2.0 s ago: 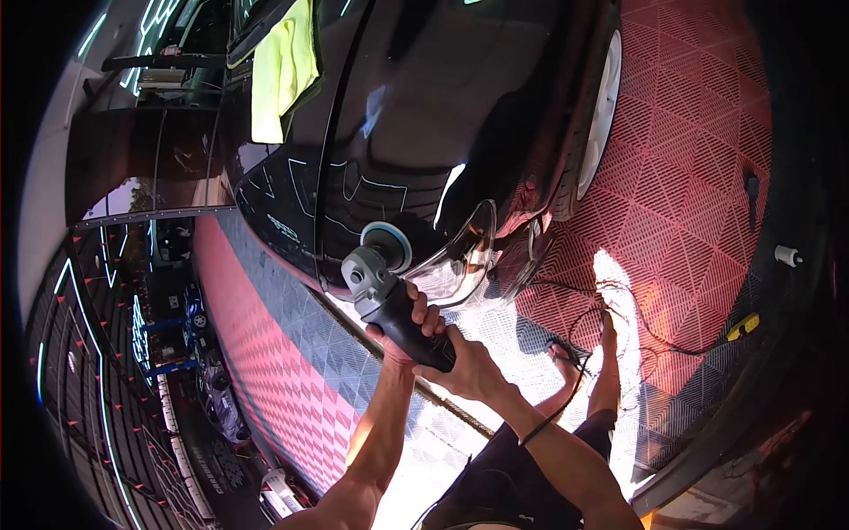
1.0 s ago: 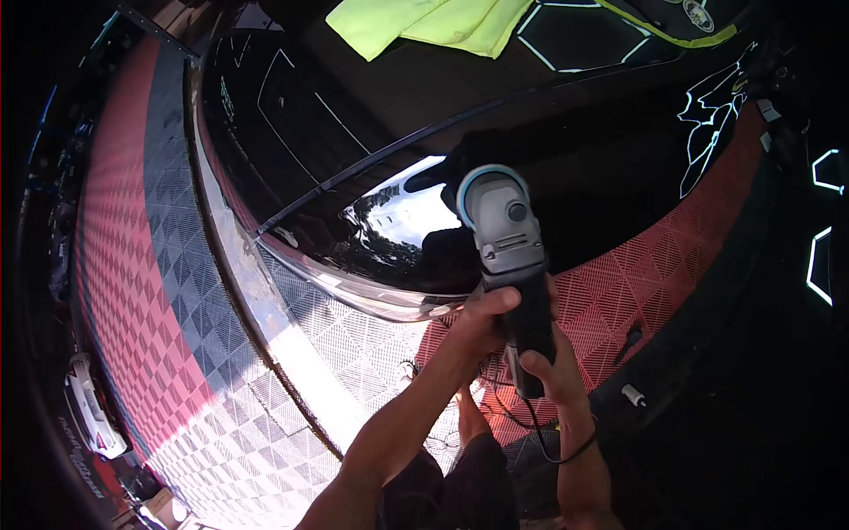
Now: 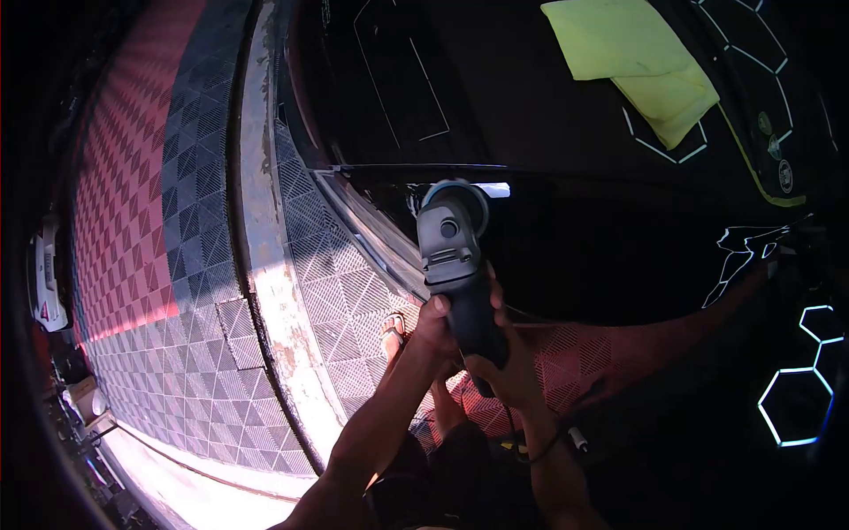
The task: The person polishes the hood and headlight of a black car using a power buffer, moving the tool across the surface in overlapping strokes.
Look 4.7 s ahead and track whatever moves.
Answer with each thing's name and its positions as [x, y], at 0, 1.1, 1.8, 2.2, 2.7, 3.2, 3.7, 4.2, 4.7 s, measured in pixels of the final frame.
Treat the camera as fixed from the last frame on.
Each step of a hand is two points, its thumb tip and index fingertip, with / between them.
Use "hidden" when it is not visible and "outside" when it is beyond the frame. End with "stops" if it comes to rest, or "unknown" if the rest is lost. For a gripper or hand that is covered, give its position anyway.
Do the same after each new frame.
grey and black power buffer: [458, 281] [400, 273] [387, 278] [467, 337] [502, 322] [422, 277] [559, 280] [597, 309] [605, 333]
left hand: [443, 308]/[494, 273] [362, 290]/[415, 269] [348, 294]/[406, 270] [438, 356]/[485, 337] [480, 343]/[519, 322] [398, 301]/[460, 268] [559, 299]/[591, 278] [604, 330]/[618, 309] [608, 353]/[619, 330]
right hand: [469, 364]/[495, 317] [390, 343]/[425, 311] [384, 346]/[419, 312] [451, 392]/[471, 364] [478, 383]/[487, 356] [427, 345]/[456, 314] [549, 350]/[542, 331] [589, 373]/[567, 352] [585, 388]/[568, 364]

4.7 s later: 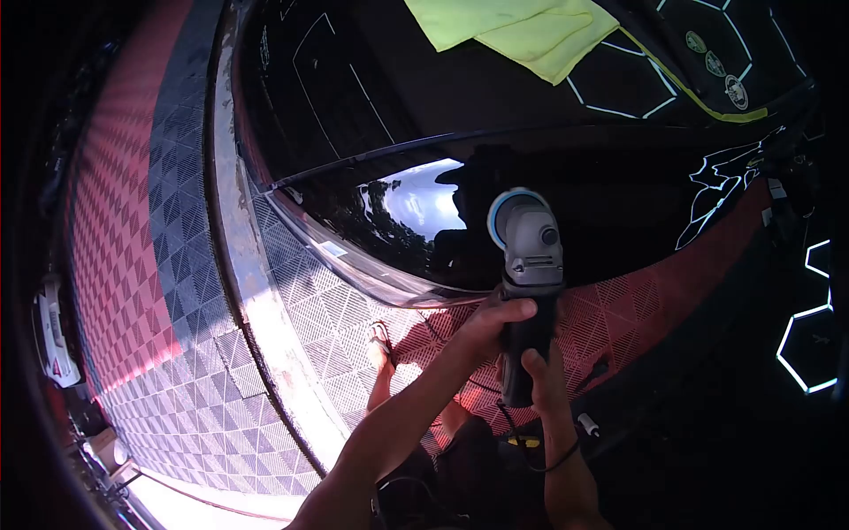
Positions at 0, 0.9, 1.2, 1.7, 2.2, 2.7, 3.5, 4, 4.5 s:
grey and black power buffer: [531, 290] [465, 333] [490, 344] [416, 324] [456, 336] [420, 337] [444, 333] [478, 292] [520, 269]
left hand: [522, 305]/[549, 285] [472, 357]/[502, 322] [490, 368]/[505, 333] [413, 355]/[456, 328] [447, 361]/[472, 339] [407, 364]/[447, 339] [430, 358]/[473, 332] [482, 318]/[517, 291] [522, 292]/[547, 266]
right hand: [520, 353]/[509, 333] [467, 390]/[476, 360] [473, 391]/[467, 358] [406, 379]/[425, 356] [433, 382]/[435, 358] [400, 382]/[417, 360] [432, 401]/[450, 360] [488, 367]/[489, 334] [532, 343]/[524, 316]

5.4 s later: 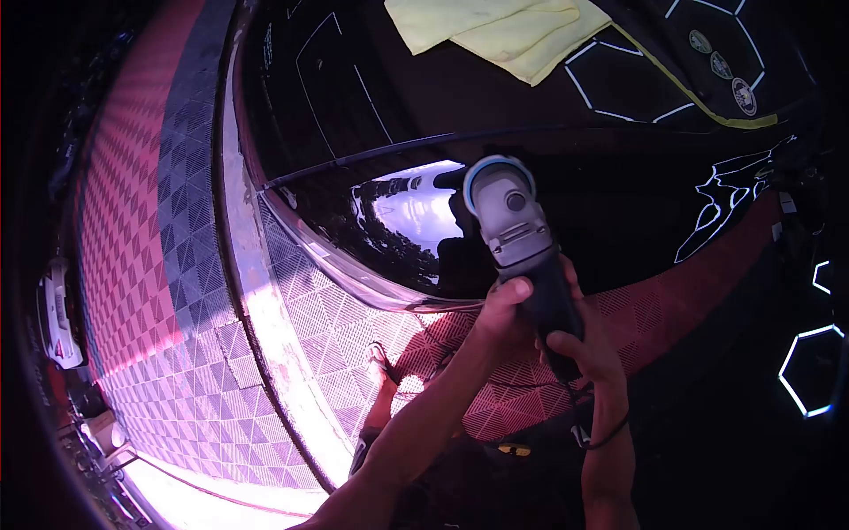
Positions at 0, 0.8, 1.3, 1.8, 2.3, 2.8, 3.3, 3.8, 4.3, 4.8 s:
grey and black power buffer: [527, 261] [547, 271] [460, 276] [559, 312] [494, 343] [383, 340] [522, 353] [559, 287] [532, 276] [412, 265]
left hand: [522, 287]/[562, 256] [553, 297]/[582, 269] [454, 302]/[502, 275] [558, 334]/[575, 316] [484, 374]/[511, 340] [375, 368]/[423, 332] [516, 384]/[531, 353] [563, 300]/[573, 299] [524, 297]/[546, 285] [394, 295]/[454, 258]
right hand: [547, 339]/[544, 308] [569, 348]/[552, 331] [494, 354]/[499, 324] [552, 385]/[530, 361] [471, 407]/[473, 371] [391, 401]/[409, 371] [489, 406]/[476, 367] [544, 367]/[512, 346] [503, 357]/[482, 332] [430, 352]/[452, 309]

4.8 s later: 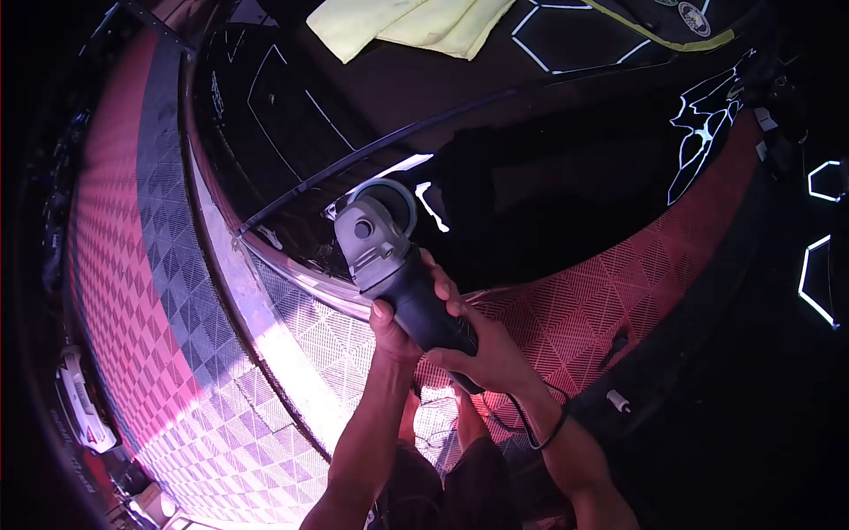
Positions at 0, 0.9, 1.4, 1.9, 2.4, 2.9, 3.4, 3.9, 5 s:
grey and black power buffer: [391, 276] [437, 262] [525, 236] [500, 249] [352, 259] [253, 280] [367, 328] [280, 299] [534, 391]
left hand: [375, 311]/[432, 258] [430, 296]/[472, 240] [519, 266]/[554, 233] [485, 276]/[527, 240] [317, 280]/[377, 247] [236, 301]/[269, 268] [326, 352]/[369, 321] [260, 326]/[296, 287] [529, 420]/[534, 378]
right hand: [430, 359]/[447, 309] [476, 342]/[485, 299] [545, 321]/[534, 299] [515, 334]/[513, 306] [381, 338]/[400, 310] [270, 333]/[297, 301] [379, 389]/[404, 353] [308, 359]/[331, 324] [525, 457]/[515, 416]

